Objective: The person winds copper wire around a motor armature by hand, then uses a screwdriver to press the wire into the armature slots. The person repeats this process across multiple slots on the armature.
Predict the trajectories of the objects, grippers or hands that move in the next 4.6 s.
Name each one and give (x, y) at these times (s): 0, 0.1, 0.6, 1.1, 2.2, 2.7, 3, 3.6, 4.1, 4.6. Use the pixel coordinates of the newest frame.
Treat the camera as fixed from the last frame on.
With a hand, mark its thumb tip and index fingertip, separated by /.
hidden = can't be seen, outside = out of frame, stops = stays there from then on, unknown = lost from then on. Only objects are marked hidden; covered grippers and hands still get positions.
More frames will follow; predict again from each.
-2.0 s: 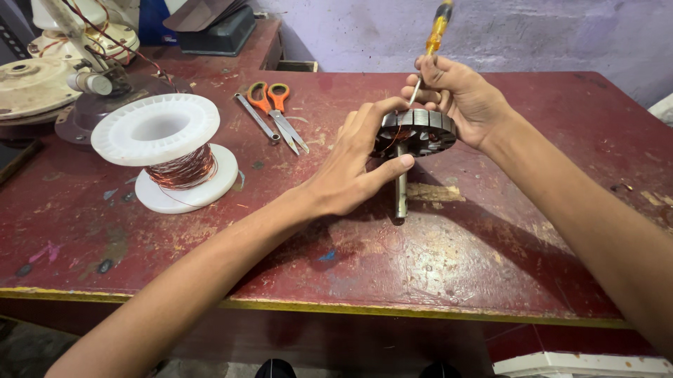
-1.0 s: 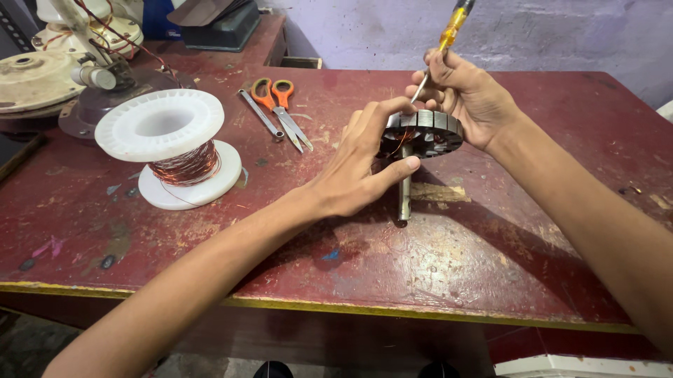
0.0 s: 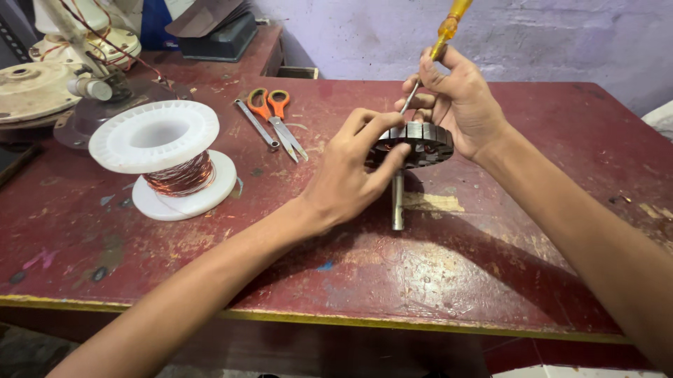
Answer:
yellow-handled screwdriver: (440, 44) (440, 43) (445, 48) (483, 40) (469, 47) (477, 50) (456, 44) (465, 35) (419, 50) (419, 46)
thin strand of copper wire: hidden hidden hidden hidden hidden hidden hidden hidden (405, 164) (417, 193)
left hand: (401, 143)/(399, 115) (398, 142)/(400, 120) (389, 142)/(390, 124) (386, 133)/(381, 125) (376, 119)/(372, 120) (393, 133)/(383, 120) (388, 135)/(389, 124) (393, 143)/(399, 132) (408, 200)/(394, 194) (424, 242)/(404, 225)
right hand: (428, 54)/(426, 62) (429, 55)/(428, 61) (428, 64)/(429, 71) (466, 38)/(465, 42) (452, 48)/(452, 57) (460, 52)/(463, 58) (447, 52)/(448, 63) (460, 43)/(450, 56) (422, 68)/(427, 75) (425, 70)/(429, 76)

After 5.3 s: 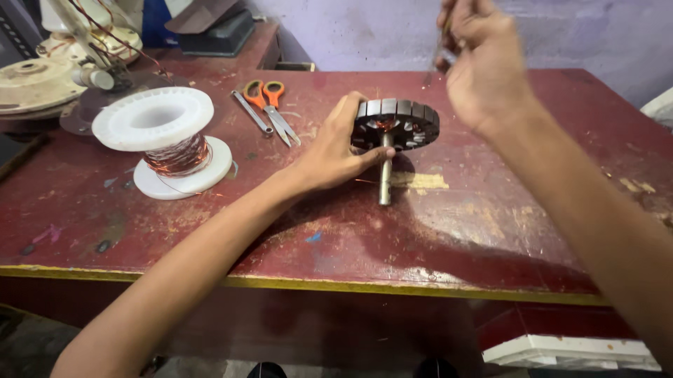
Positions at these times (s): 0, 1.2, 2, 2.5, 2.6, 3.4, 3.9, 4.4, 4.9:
yellow-handled screwdriver: (445, 34) (436, 74) (441, 84) (449, 82) (439, 86) (444, 98) (439, 120) (477, 57) (455, 126)
left hand: (394, 156)/(369, 113) (371, 137)/(373, 102) (349, 143)/(376, 105) (365, 130)/(375, 110) (368, 124)/(375, 109) (374, 130)/(374, 111) (394, 188)/(372, 101) (379, 141)/(373, 108) (358, 139)/(373, 114)
right hand: (457, 23)/(463, 27) (430, 96)/(429, 104) (429, 105)/(429, 109) (437, 96)/(430, 103) (427, 102)/(429, 108) (435, 104)/(433, 101) (409, 116)/(419, 120) (488, 50)/(484, 75) (463, 139)/(483, 149)

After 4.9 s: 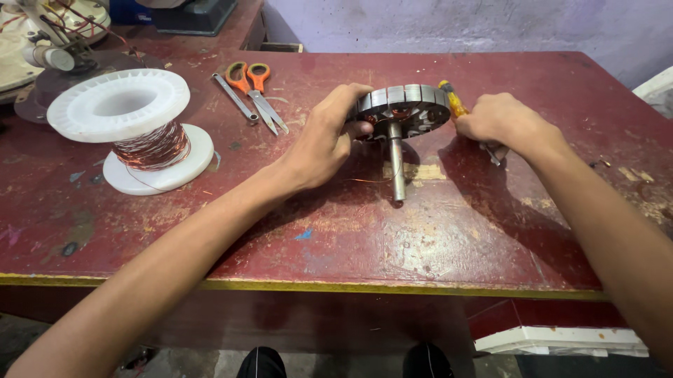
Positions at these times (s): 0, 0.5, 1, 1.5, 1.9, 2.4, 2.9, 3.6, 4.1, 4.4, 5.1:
round slotted metal motor armature with shaft: (401, 116) (396, 116) (392, 112) (402, 108) (401, 103) (392, 110) (399, 101) (400, 115) (401, 114) (401, 105) (403, 104)
yellow-handled screwdriver: (459, 109) (476, 122) stops
thin strand of copper wire: (370, 180) (370, 180) (370, 180) (363, 189) (356, 186) (350, 162) (343, 173) (355, 162) (334, 187) (336, 179) (344, 176)
left hand: (354, 124)/(370, 95) (349, 123)/(367, 93) (368, 117)/(364, 85) (390, 112)/(367, 95) (394, 105)/(384, 91) (390, 108)/(378, 94) (373, 102)/(387, 85) (374, 97)/(392, 84) (376, 99)/(395, 86) stops
right hand: (463, 123)/(482, 134) (461, 62)/(456, 61) (428, 83)/(441, 103) (381, 137)/(396, 142) (377, 136)/(389, 148) (344, 188)/(354, 202) (384, 128)/(383, 109) (349, 176)/(351, 178) (350, 206)/(324, 201) (381, 135)/(380, 131) (375, 149)/(366, 147)

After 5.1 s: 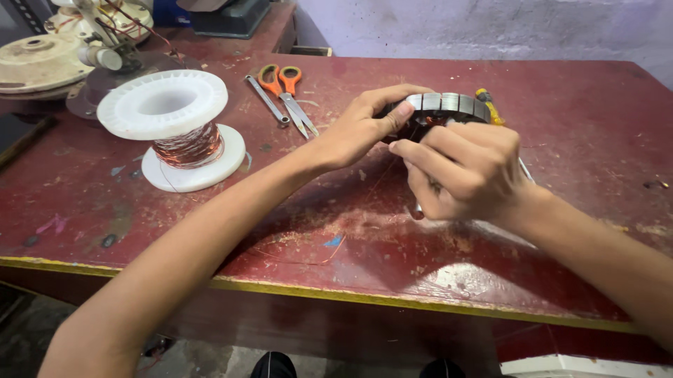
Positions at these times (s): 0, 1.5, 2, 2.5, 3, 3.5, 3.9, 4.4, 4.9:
round slotted metal motor armature with shaft: (437, 112) (428, 112) (427, 122) (430, 121) (436, 122) (435, 123) (434, 121) (428, 121) (425, 121)
yellow-handled screwdriver: (493, 113) (493, 113) (493, 113) (493, 113) (493, 113) (493, 113) (509, 72) hidden (478, 82)
thin strand of copper wire: (376, 184) (384, 171) (382, 188) stops
left hand: (414, 107)/(433, 97) (401, 109)/(403, 93) (419, 142)/(414, 86) (413, 146)/(413, 90) (421, 143)/(419, 82) (421, 134)/(420, 86) (425, 135)/(420, 84) (425, 128)/(413, 89) (426, 127)/(414, 88)
right hand: (409, 158)/(400, 155) (412, 142)/(426, 155) (438, 125)/(440, 93) (419, 142)/(433, 102) (458, 86)/(446, 105) (493, 143)/(536, 158) (503, 72)/(494, 87) (486, 73)/(488, 79) (454, 87)/(466, 95)

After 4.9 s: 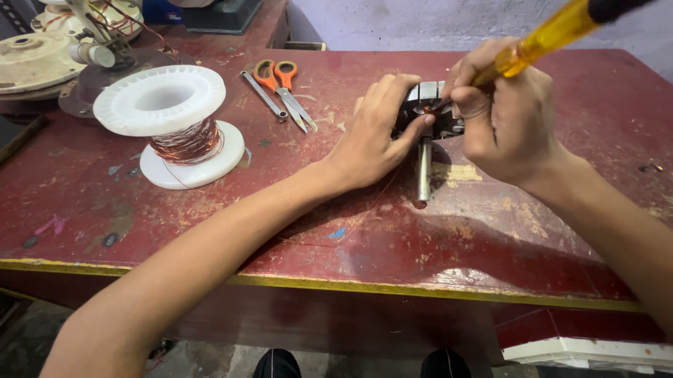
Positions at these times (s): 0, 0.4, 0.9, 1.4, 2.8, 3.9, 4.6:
yellow-handled screwdriver: (510, 63) (545, 64) (545, 58) (584, 51) (612, 195) (575, 193) (536, 208)
left hand: (430, 120)/(417, 81) (431, 120)/(419, 80) (425, 126)/(420, 82) (424, 124)/(419, 81) (415, 123)/(412, 84) (421, 120)/(410, 92) (421, 124)/(413, 86)
right hand: (459, 79)/(470, 87) (454, 82)/(468, 87) (455, 79)/(466, 86) (459, 79)/(469, 81) (459, 111)/(483, 129) (465, 110)/(476, 147) (448, 138)/(457, 153)

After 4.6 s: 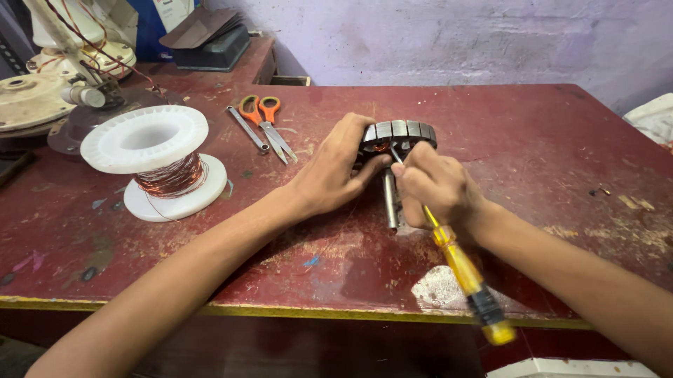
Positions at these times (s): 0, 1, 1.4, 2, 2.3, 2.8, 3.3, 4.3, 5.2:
yellow-handled screwdriver: (446, 239) (484, 213) (467, 227) (497, 201) (512, 185) (503, 216) (580, 121) (514, 108) (514, 113)
right hand: (405, 170)/(415, 183) (427, 143)/(440, 176) (417, 147)/(430, 175) (429, 133)/(445, 162) (432, 131)/(451, 154) (427, 147)/(440, 164) (500, 108)/(499, 101) (449, 113)/(435, 118) (440, 121)/(415, 125)

